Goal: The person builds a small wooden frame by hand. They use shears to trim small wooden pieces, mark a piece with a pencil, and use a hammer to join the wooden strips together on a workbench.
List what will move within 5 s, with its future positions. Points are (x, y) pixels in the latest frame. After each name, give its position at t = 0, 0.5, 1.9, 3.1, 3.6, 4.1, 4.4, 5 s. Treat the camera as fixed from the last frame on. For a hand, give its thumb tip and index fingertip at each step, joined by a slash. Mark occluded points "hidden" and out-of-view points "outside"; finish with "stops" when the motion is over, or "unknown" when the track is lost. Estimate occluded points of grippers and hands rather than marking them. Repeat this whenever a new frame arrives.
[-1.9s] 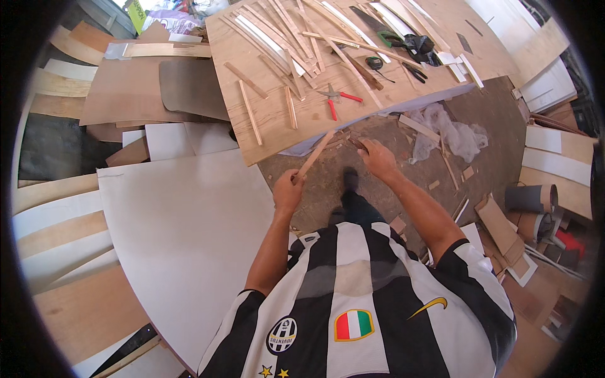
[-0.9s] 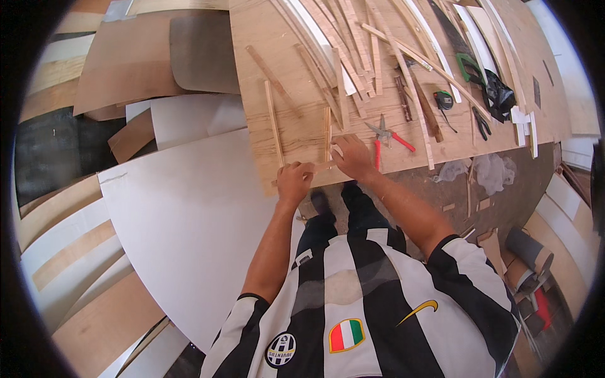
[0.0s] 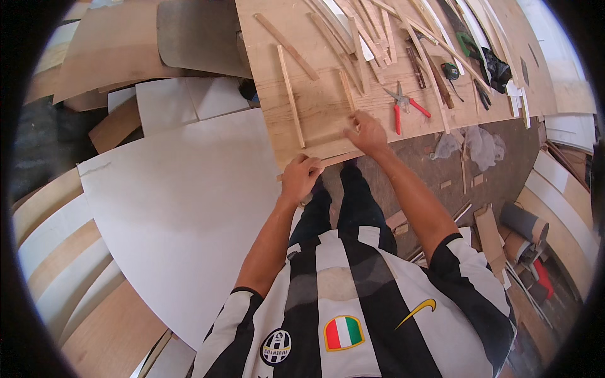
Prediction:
flat wooden strip: (323, 163) (332, 143) (339, 135) stops
left hand: (321, 170)/(318, 162) (312, 154)/(305, 142) (304, 151)/(298, 141) stops
right hand: (347, 129)/(357, 117) (359, 146)/(359, 139) (359, 138)/(360, 125) (361, 136)/(357, 127) (364, 136)/(360, 123) (361, 136)/(356, 124) stops

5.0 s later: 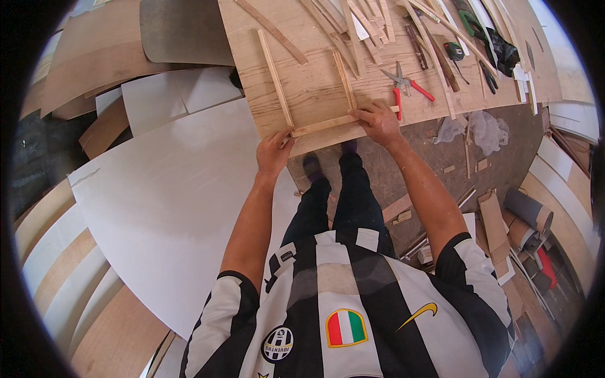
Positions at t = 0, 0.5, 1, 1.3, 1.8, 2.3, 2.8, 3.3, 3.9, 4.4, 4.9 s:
flat wooden strip: (336, 121) (335, 121) (335, 112) (344, 108) (361, 120) (426, 141) (497, 246) (524, 255) (534, 247) (529, 250) (524, 255)
red-handled shears: (403, 84) (403, 84) (403, 84) (403, 84) (403, 91) (454, 132) (501, 252) (519, 260) (529, 253) (525, 255) (520, 257)
left hand: (296, 139)/(291, 129) (295, 140)/(290, 128) (299, 125)/(288, 115) (317, 89)/(321, 88) (366, 92)/(368, 101) (439, 138)/(432, 136) (501, 254)/(499, 241) (524, 263)/(524, 252) (535, 253)/(532, 245) (531, 255)/(527, 248) (526, 261)/(522, 251)
right hand: (359, 122)/(352, 112) (359, 123)/(352, 112) (356, 122)/(356, 109) (374, 106)/(386, 90) (402, 105)/(416, 94) (449, 147)/(454, 134) (496, 266)/(516, 254) (514, 271)/(531, 264) (524, 265)/(537, 259) (519, 267)/(532, 263) (514, 270)/(527, 267)

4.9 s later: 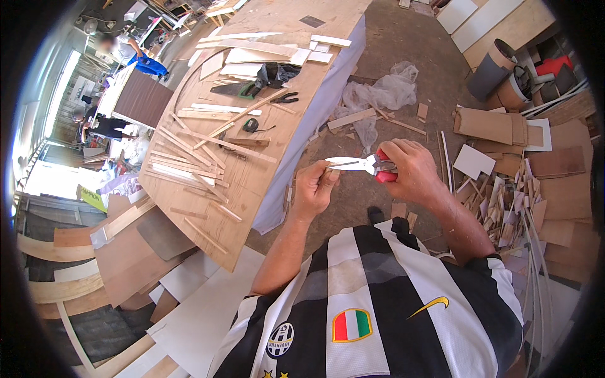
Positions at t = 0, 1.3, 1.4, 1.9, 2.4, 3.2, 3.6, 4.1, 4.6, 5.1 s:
flat wooden strip: (331, 171) (337, 171) (333, 166) (330, 157) (325, 157) (329, 167) stops
red-handled shears: (368, 164) (369, 162) (369, 155) (372, 149) (366, 155) (365, 160) (371, 150) (367, 157) (369, 158) (372, 157)
left hand: (336, 170)/(340, 166) (342, 169)/(344, 172) (337, 165)/(341, 169) (326, 159)/(336, 155) (330, 159)/(331, 161) (337, 168)/(341, 166) (336, 165)/(338, 168) (335, 166)/(340, 163) (336, 168)/(337, 173) (334, 163)/(337, 170)
right hand: (384, 176)/(384, 156) (384, 177)/(384, 157) (382, 172)/(383, 148) (384, 169)/(385, 141) (382, 174)/(381, 147) (382, 174)/(381, 150) (385, 169)/(384, 145) (386, 172)/(384, 147) (385, 172)/(385, 150) (388, 173)/(388, 151)

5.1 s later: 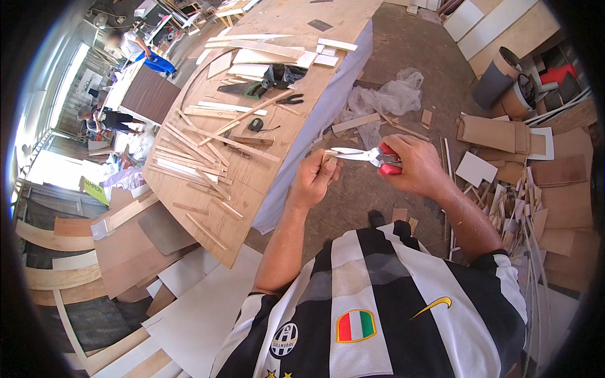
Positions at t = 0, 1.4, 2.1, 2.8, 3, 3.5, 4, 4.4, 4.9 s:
flat wooden strip: (330, 159) (328, 164) (330, 162) (330, 165) (329, 163) (327, 164) (259, 200) (224, 220) (222, 200)
red-handled shears: (372, 156) (370, 160) (372, 153) (368, 159) (369, 152) (362, 155) (291, 180) (249, 190) (243, 172)
left hand: (334, 160)/(337, 168) (336, 164)/(337, 172) (335, 163)/(338, 172) (336, 166)/(336, 175) (335, 164)/(337, 172) (329, 161)/(338, 168) (260, 202)/(267, 196) (227, 217)/(225, 215) (225, 196)/(224, 197)
right hand: (386, 172)/(387, 151) (384, 174)/(386, 154) (382, 173)/(387, 150) (383, 173)/(385, 154) (380, 171)/(383, 152) (375, 169)/(377, 151) (310, 190)/(316, 172) (263, 202)/(273, 181) (241, 180)/(259, 167)

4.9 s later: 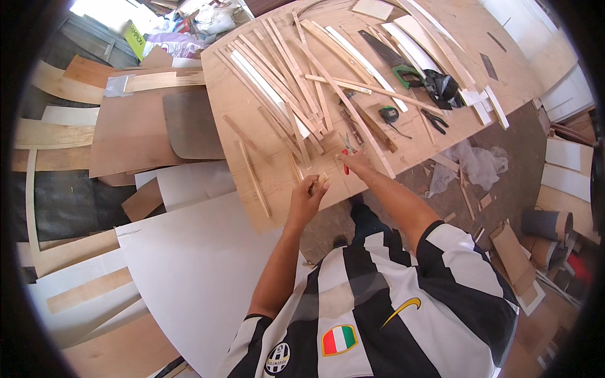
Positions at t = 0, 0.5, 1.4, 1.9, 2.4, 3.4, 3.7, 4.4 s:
flat wooden strip: (319, 183) (312, 158) (325, 200) (369, 256) (443, 265) (463, 258) (453, 252) (413, 238)
red-handled shears: (348, 154) (328, 125) stops
dark red utility knife: (352, 127) (348, 119) (377, 179) (397, 269) (477, 277) (499, 273) (483, 281) (463, 264)
left hand: (327, 184)/(320, 180) (320, 156)/(314, 155) (330, 195)/(338, 195) (372, 263)/(376, 252) (447, 272)/(444, 259) (466, 264)/(459, 252) (456, 262)/(451, 249) (349, 202)/(379, 210)
right hand: (336, 157)/(357, 153) (348, 128)/(351, 123) (379, 179)/(376, 171) (398, 259)/(394, 245) (465, 267)/(468, 256) (485, 261)/(487, 253) (477, 263)/(478, 253) (443, 266)/(450, 250)

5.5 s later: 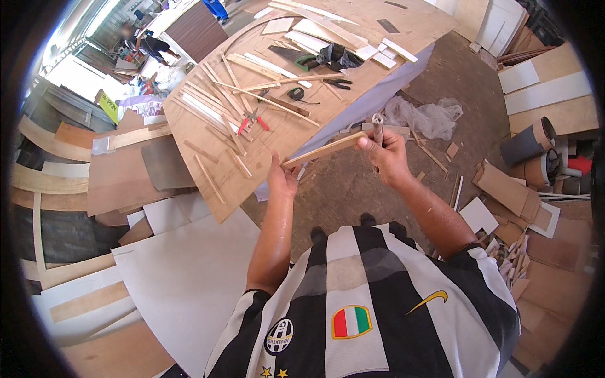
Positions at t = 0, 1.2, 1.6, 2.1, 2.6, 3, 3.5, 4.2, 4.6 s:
flat wooden strip: (324, 150) (326, 143) (318, 146) (271, 169) (238, 196) (239, 190) (237, 189) (252, 171) (243, 163)
dark red utility knife: (377, 137) (383, 131) (368, 124) (290, 136) (255, 161) (267, 131) (261, 137) stops
left hand: (268, 152)/(280, 154) (274, 174)/(280, 167) (274, 178)/(279, 185) (268, 194)/(268, 195) (237, 189)/(240, 193) (233, 182)/(238, 186) (234, 186)/(240, 190) (237, 207)/(228, 203) (230, 200)/(225, 200)
right hand: (359, 141)/(358, 138) (375, 113)/(374, 118) (361, 107)/(359, 112) (276, 133)/(279, 137) (250, 163)/(253, 154) (268, 138)/(269, 127) (240, 182)/(235, 178) (253, 174)/(250, 171) (249, 170)/(252, 164)

